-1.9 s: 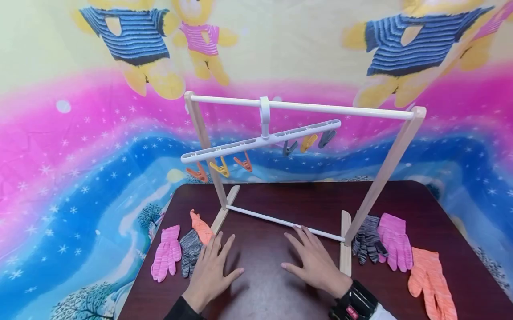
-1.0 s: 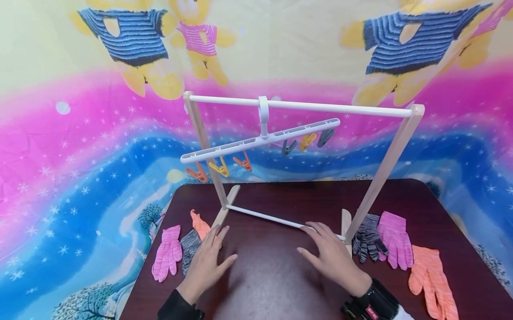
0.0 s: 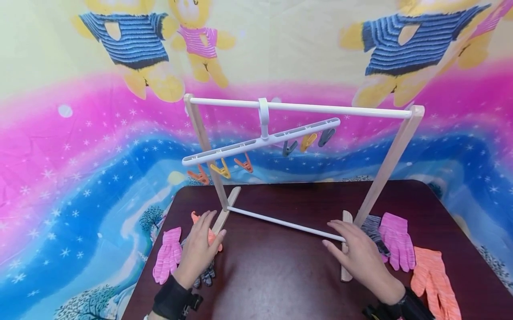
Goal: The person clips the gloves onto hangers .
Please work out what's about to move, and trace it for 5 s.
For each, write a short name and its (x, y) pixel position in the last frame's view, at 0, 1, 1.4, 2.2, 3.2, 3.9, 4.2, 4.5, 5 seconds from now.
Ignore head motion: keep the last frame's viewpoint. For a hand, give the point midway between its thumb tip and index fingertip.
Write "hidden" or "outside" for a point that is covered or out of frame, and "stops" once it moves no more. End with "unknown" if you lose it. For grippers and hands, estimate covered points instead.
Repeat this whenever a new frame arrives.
left hand: (223, 222) (215, 212) (213, 207) (210, 195) (210, 177) (217, 174) (216, 173) (218, 178) (217, 180)
right hand: (329, 234) (364, 225) (375, 220) (375, 212) (369, 208) (364, 209) stops

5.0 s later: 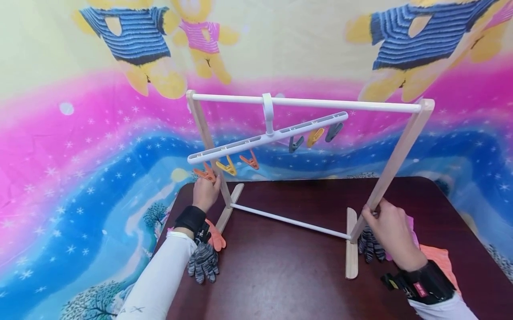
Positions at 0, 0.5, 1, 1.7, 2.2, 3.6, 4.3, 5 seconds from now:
left hand: (220, 178) (220, 180) (219, 184) (218, 186) (218, 185) (218, 188) (217, 189) (217, 192)
right hand: (372, 209) (372, 208) (373, 206) (371, 201) (371, 198) (369, 193) (368, 189) (368, 187)

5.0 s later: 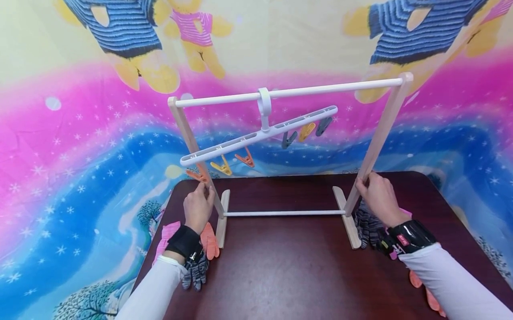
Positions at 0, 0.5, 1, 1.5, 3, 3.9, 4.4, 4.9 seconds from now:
left hand: (212, 190) (212, 189) (212, 192) (213, 192) (212, 193) (212, 194) (214, 198) (213, 208)

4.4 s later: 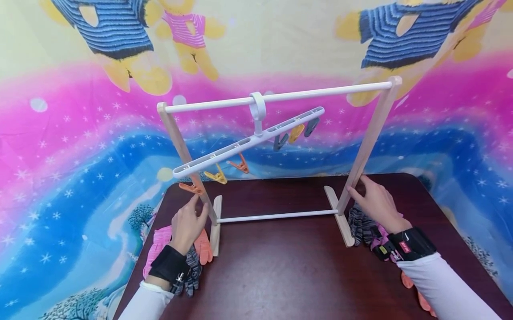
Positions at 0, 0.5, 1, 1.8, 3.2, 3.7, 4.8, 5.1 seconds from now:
left hand: (207, 201) (206, 211) (211, 221) (222, 235) (211, 249) (204, 249) (198, 247) (199, 247)
right hand: (354, 186) (359, 192) (358, 205) (345, 221) (314, 241) (305, 246) (287, 253) (278, 254)

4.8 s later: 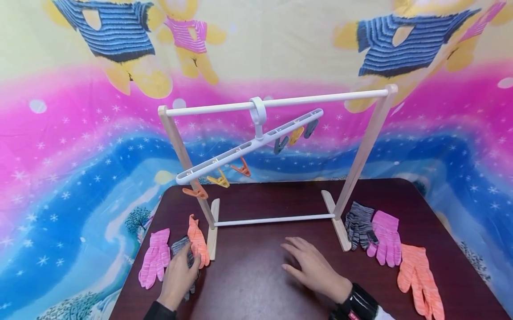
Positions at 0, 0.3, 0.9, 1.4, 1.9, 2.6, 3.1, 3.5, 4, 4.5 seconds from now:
orange knit glove: (198, 241) (198, 241) (198, 241) (198, 241) (197, 240) (194, 237) (192, 233) (192, 228) stops
left hand: (196, 250) (197, 250) (197, 247) (196, 242) (195, 241) (192, 238) (191, 233) stops
right hand: (285, 256) (275, 257) (271, 261) (270, 261) unknown

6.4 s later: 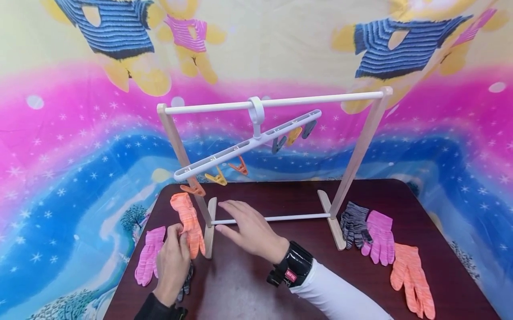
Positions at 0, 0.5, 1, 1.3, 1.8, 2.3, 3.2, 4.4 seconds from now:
orange knit glove: (188, 223) (188, 223) (189, 223) (188, 223) (189, 223) (189, 224) (192, 226) (198, 229)
left hand: (185, 232) (184, 233) (185, 232) (185, 232) (186, 230) (185, 232) (186, 235) (192, 241)
right hand: (220, 216) (209, 210) (202, 198) (197, 192) (187, 188) (187, 198) (187, 198) (193, 188)

